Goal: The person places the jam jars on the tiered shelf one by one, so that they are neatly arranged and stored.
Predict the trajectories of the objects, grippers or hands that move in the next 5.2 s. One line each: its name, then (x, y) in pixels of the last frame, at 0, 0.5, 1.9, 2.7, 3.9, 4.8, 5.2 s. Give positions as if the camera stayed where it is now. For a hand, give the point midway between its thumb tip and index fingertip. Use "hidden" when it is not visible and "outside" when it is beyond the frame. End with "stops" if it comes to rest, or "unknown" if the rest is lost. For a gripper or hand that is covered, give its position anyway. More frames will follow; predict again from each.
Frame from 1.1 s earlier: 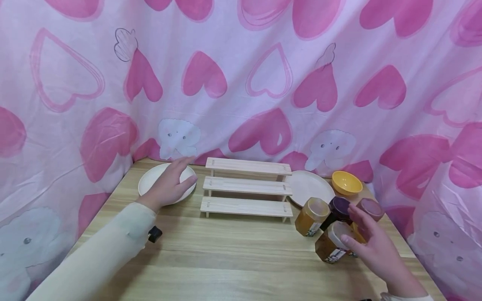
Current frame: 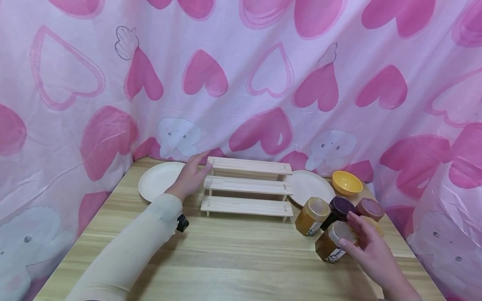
amber jam jar with pale lid: (334, 242) (334, 242) (335, 242) (335, 242) (333, 245) (315, 237) (302, 225)
right hand: (346, 227) (343, 231) (341, 232) (342, 232) (341, 237) (321, 227) (305, 216)

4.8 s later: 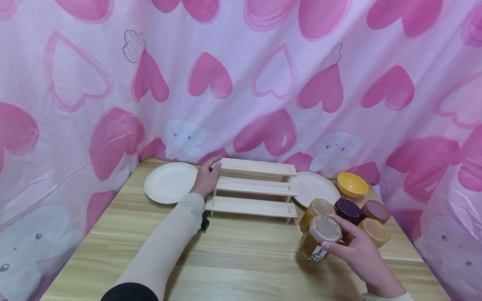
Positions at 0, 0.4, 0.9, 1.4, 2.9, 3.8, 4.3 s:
amber jam jar with pale lid: (319, 238) (305, 227) (289, 210) (276, 196) (246, 161) (238, 154) (236, 152)
right hand: (325, 228) (309, 217) (292, 201) (276, 186) (248, 147) (238, 140) (235, 138)

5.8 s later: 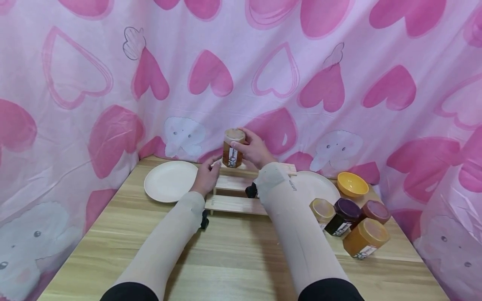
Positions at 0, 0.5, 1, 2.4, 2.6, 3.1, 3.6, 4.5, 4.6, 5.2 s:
right hand: (234, 135) (234, 134) (240, 136) (274, 187) (285, 193) (320, 201) (359, 209) (393, 221) (392, 223) (379, 230)

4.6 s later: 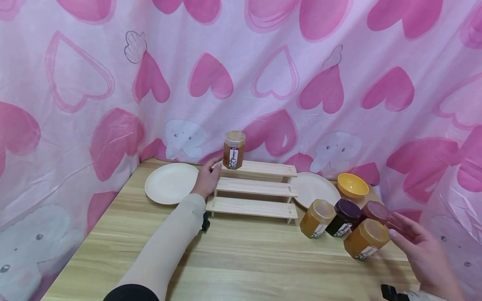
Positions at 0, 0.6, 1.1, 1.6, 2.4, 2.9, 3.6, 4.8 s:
orange jam jar: (367, 239) (367, 239) (366, 239) (366, 239) (364, 243) (354, 239) (325, 220) (296, 171)
right hand: (392, 223) (379, 230) (374, 231) (373, 232) (372, 233) (361, 229) (333, 210) (298, 158)

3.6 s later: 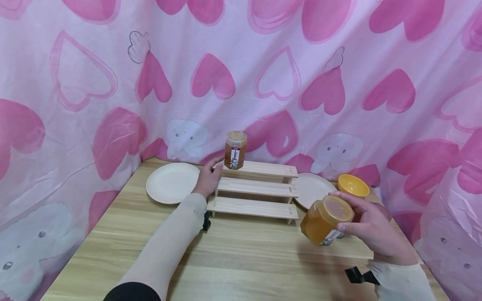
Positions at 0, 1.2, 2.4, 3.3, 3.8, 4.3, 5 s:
orange jam jar: (327, 221) (297, 172) (285, 157) stops
right hand: (334, 210) (299, 159) (286, 144) (287, 142) (288, 142) (301, 145) (318, 165)

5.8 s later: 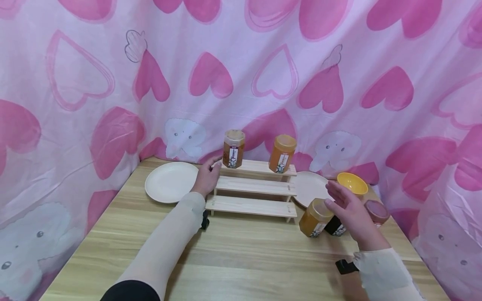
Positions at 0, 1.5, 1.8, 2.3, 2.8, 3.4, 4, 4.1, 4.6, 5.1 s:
golden yellow jam jar: (316, 217) (316, 218) (315, 218) (313, 218) (312, 218) (314, 213) (297, 199) (293, 198) (275, 187) (263, 180)
right hand: (329, 190) (325, 201) (324, 202) (321, 207) (318, 210) (320, 201) (303, 188) (299, 186) (278, 176) (265, 169)

